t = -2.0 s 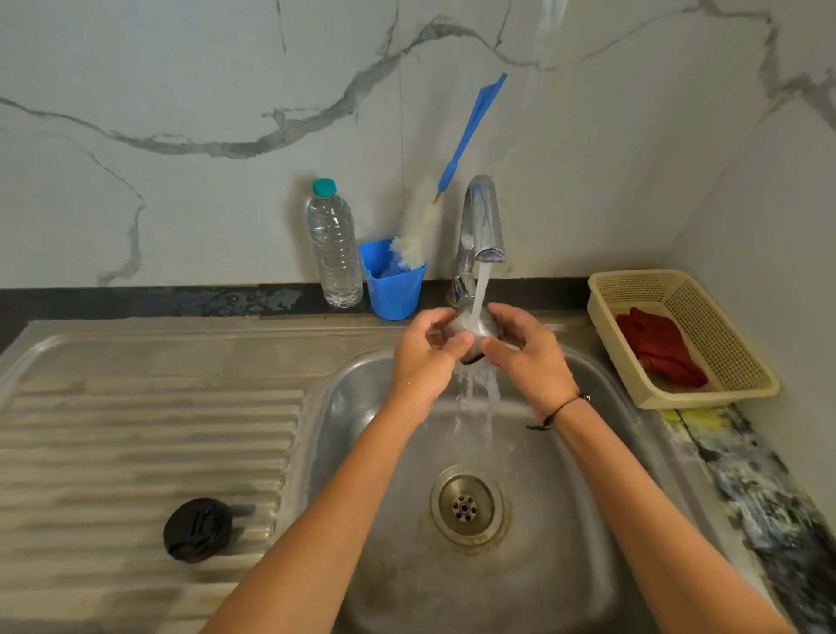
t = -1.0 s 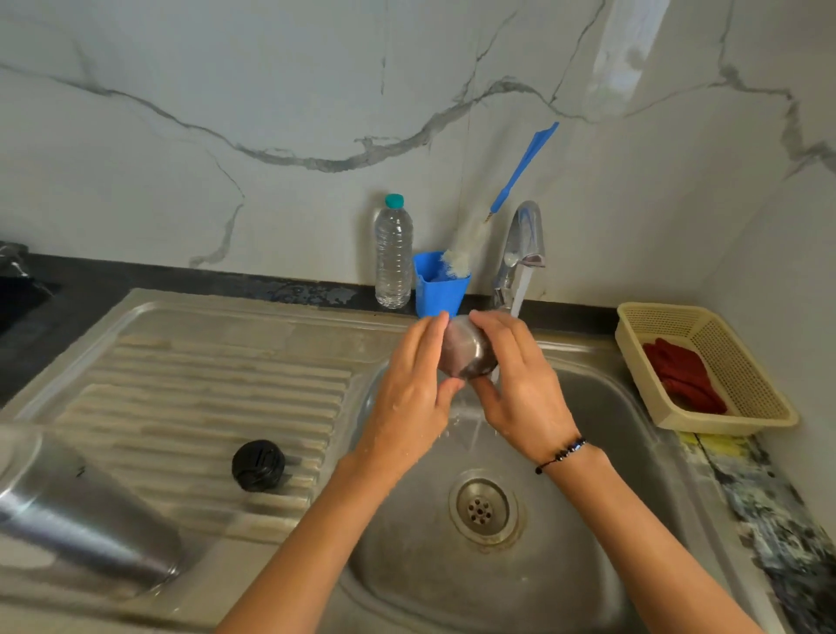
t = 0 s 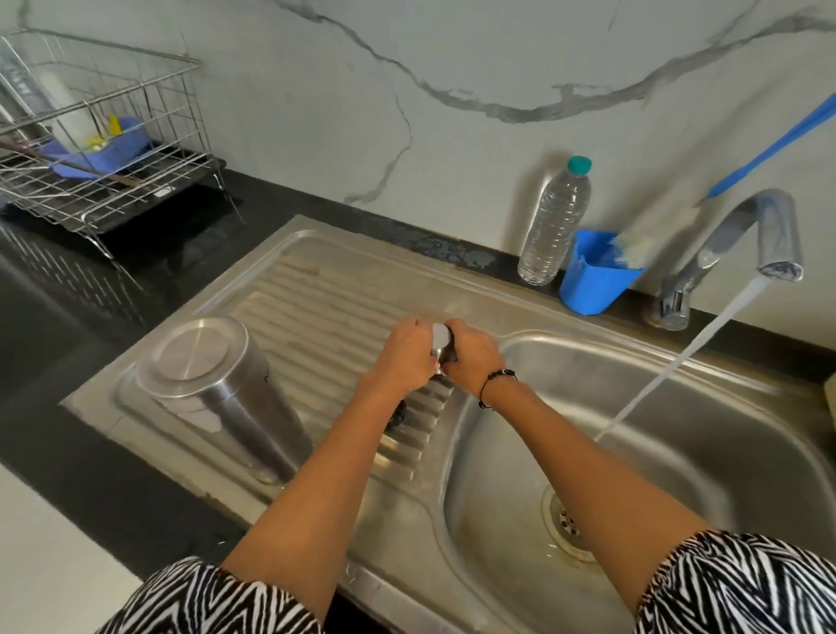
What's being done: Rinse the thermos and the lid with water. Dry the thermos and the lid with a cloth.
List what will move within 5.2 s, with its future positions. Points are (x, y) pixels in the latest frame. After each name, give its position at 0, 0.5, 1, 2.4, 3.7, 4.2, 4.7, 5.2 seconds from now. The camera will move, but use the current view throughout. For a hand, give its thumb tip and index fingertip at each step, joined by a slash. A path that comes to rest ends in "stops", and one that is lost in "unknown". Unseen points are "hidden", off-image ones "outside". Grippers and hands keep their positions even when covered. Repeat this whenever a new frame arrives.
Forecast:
steel thermos bottle: (232, 403) (232, 403) (232, 403) (232, 403) (232, 403) (249, 396) (343, 288) (464, 370)
red cloth: outside outside outside outside (529, 445) (462, 468) (500, 275) (472, 252)
left hand: (432, 357)/(429, 328) (462, 347)/(460, 288) (615, 395)/(617, 351) (745, 466)/(749, 435) (466, 411)/(429, 343) (300, 449)/(191, 386) (324, 280)/(353, 281) (445, 328)/(497, 347)
right hand: (443, 359)/(444, 336) (498, 352)/(494, 304) (688, 386)/(669, 376) outside (546, 426)/(544, 397) (481, 444)/(483, 411) (511, 254)/(532, 223) (482, 282)/(474, 233)

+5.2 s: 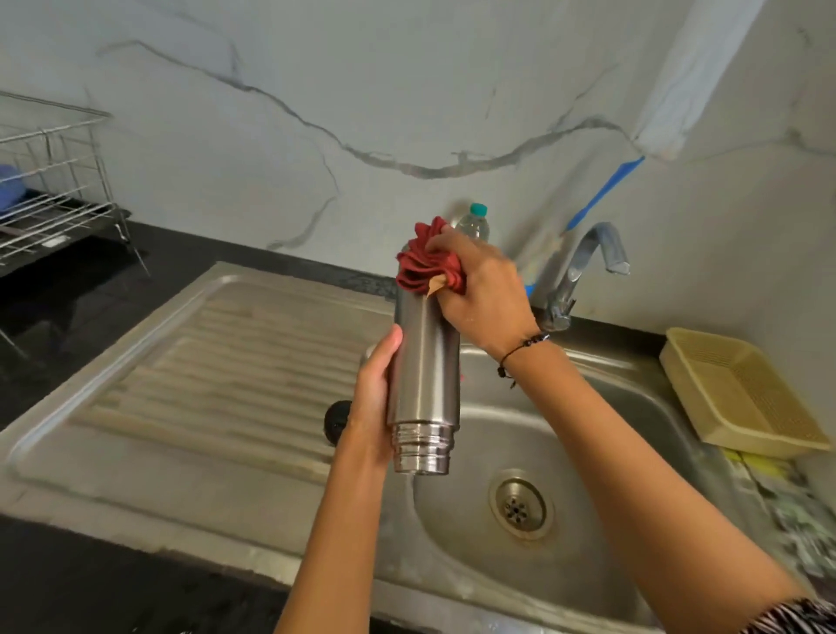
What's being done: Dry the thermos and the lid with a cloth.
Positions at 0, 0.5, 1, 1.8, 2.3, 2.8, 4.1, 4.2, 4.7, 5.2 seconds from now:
steel thermos bottle: (426, 363) (433, 376) (407, 362) (430, 360) (415, 360) (448, 361) (453, 367) (450, 370) (414, 364) (439, 376)
red cloth: (428, 261) (428, 318) (430, 411) (425, 272) (421, 370) (463, 265) (466, 263) (455, 274) (438, 399) (463, 278)
left hand: (411, 326)/(449, 342) (418, 343)/(450, 350) (393, 345)/(447, 367) (411, 323)/(447, 338) (398, 340)/(440, 348) (433, 328)/(465, 341) (442, 339)/(460, 351) (436, 341)/(459, 353) (401, 346)/(440, 352) (418, 342)/(451, 356)
right hand: (439, 283)/(425, 250) (435, 344)/(416, 302) (443, 442)/(411, 403) (437, 283)/(413, 253) (435, 394)/(399, 353) (480, 269)/(456, 241) (487, 266)/(451, 241) (473, 283)/(443, 254) (460, 422)/(414, 377) (487, 284)/(455, 256)

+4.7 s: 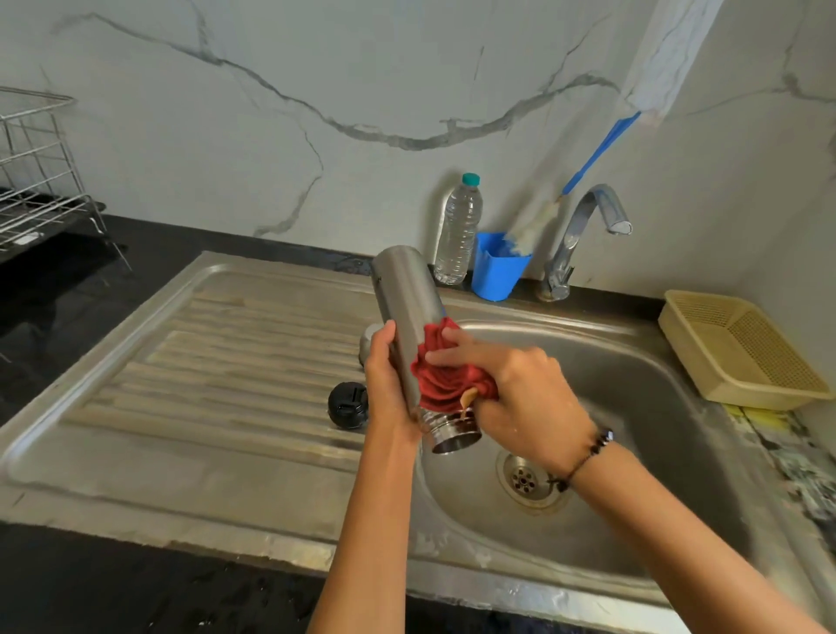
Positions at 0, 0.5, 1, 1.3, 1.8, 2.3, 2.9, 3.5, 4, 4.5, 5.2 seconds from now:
steel thermos bottle: (417, 340) (443, 350) (416, 354) (414, 349) (442, 363) (443, 365) (455, 350) (448, 358) (428, 343) (443, 340) (412, 335)
red cloth: (447, 370) (464, 244) (431, 353) (446, 395) (457, 255) (458, 361) (487, 245) (455, 322) (472, 350) (450, 259) (457, 346)
left hand: (402, 321)/(442, 325) (420, 314)/(455, 328) (391, 327)/(432, 323) (389, 326)/(424, 331) (429, 315)/(452, 332) (427, 334)/(466, 342) (433, 306)/(465, 316) (432, 309)/(471, 317) (415, 301)/(449, 317) (423, 287)/(469, 305) (392, 298)/(443, 310)
right hand: (471, 392)/(420, 350) (489, 250)/(454, 223) (449, 372)/(404, 329) (473, 410)/(422, 376) (477, 269)/(443, 232) (471, 394)/(436, 343) (504, 261)/(480, 222) (465, 349)/(434, 306) (488, 366)/(460, 324) (469, 284)/(434, 240) (485, 361)/(439, 321)

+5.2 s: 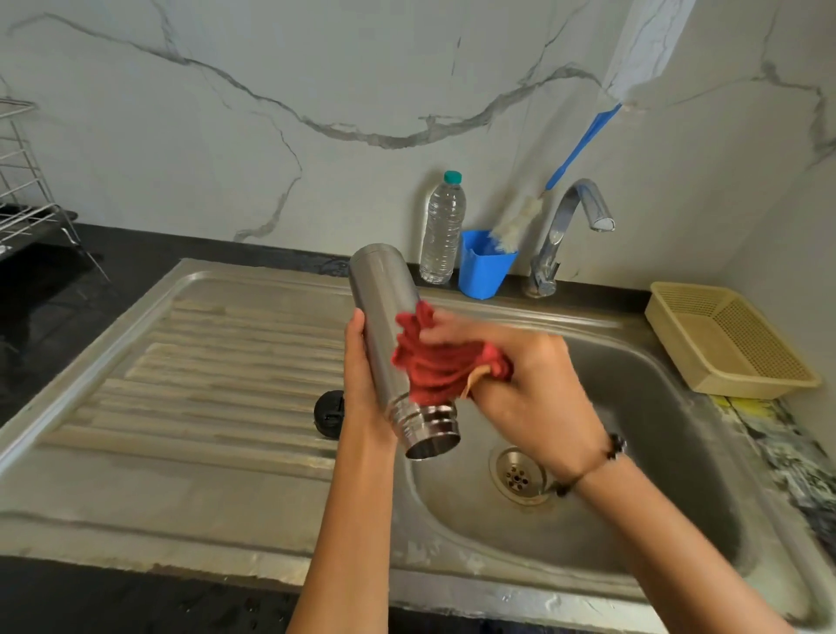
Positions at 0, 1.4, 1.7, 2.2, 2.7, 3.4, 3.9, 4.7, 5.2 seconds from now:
steel thermos bottle: (396, 342) (413, 351) (417, 359) (390, 340) (416, 351) (394, 335) (426, 345) (412, 336) (378, 337)
red cloth: (438, 357) (457, 263) (423, 245) (416, 388) (423, 242) (414, 404) (431, 240) (517, 366) (487, 388)
left hand: (373, 306)/(426, 315) (387, 307)/(432, 316) (402, 307)/(438, 327) (368, 309)/(425, 331) (391, 293)/(438, 314) (363, 300)/(428, 304) (397, 288)/(451, 304) (399, 287)/(395, 308) (360, 296)/(376, 316)
right hand: (467, 371)/(418, 332) (474, 286)/(448, 244) (441, 264)/(412, 225) (453, 424)/(396, 370) (448, 266)/(416, 211) (458, 439)/(396, 383) (458, 262)/(419, 214) (539, 399)/(503, 346) (491, 404)/(464, 356)

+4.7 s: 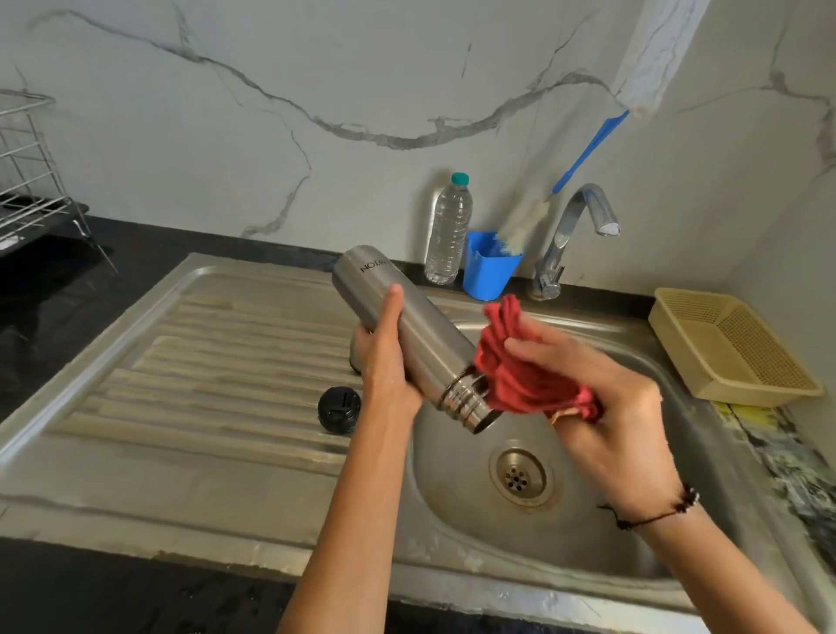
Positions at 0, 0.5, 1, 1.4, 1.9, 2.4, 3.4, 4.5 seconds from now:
steel thermos bottle: (417, 335) (384, 335) (385, 324) (380, 331) (380, 309) (373, 318) (392, 308) (385, 296)
red cloth: (521, 366) (491, 387) (439, 394) (450, 390) (443, 383) (458, 380) (472, 372) (456, 366)
left hand: (405, 286)/(400, 307) (367, 295)/(382, 314) (356, 295)/(402, 320) (380, 298)/(403, 324) (350, 292)/(403, 309) (372, 298)/(406, 311) (389, 298)/(427, 308) (378, 291)/(399, 296)
right hand: (542, 399)/(508, 346) (494, 404)/(469, 356) (474, 424)/(425, 377) (485, 416)/(439, 356) (482, 407)/(440, 348) (458, 394)/(446, 337) (479, 398)/(459, 334) (487, 409)/(452, 332)

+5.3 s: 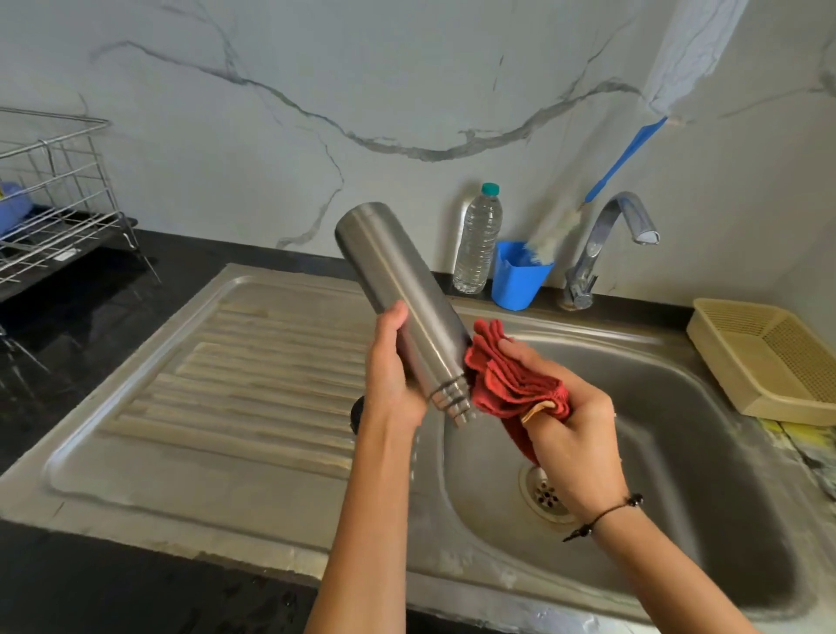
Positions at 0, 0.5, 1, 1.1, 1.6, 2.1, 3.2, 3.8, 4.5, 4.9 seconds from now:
steel thermos bottle: (408, 306) (466, 335) (513, 360) (502, 354) (490, 368) (484, 370) (496, 392) (490, 400) (464, 383) (338, 330)
red cloth: (511, 383) (452, 217) (509, 228) (508, 223) (503, 240) (479, 254) (489, 293) (502, 301) (490, 288) (458, 323)
left hand: (409, 305)/(427, 306) (484, 333)/(462, 298) (518, 312)/(514, 314) (502, 294)/(495, 308) (495, 307)/(484, 299) (497, 298)/(476, 288) (546, 330)/(491, 294) (548, 341)/(493, 310) (526, 350)/(460, 315) (382, 316)/(302, 279)
right hand: (514, 404)/(500, 342) (472, 247)/(438, 201) (527, 241)/(492, 197) (529, 234)/(497, 187) (504, 259)/(477, 210) (499, 273)/(463, 230) (531, 295)/(457, 249) (552, 314)/(471, 270) (524, 298)/(457, 275) (471, 345)/(428, 286)

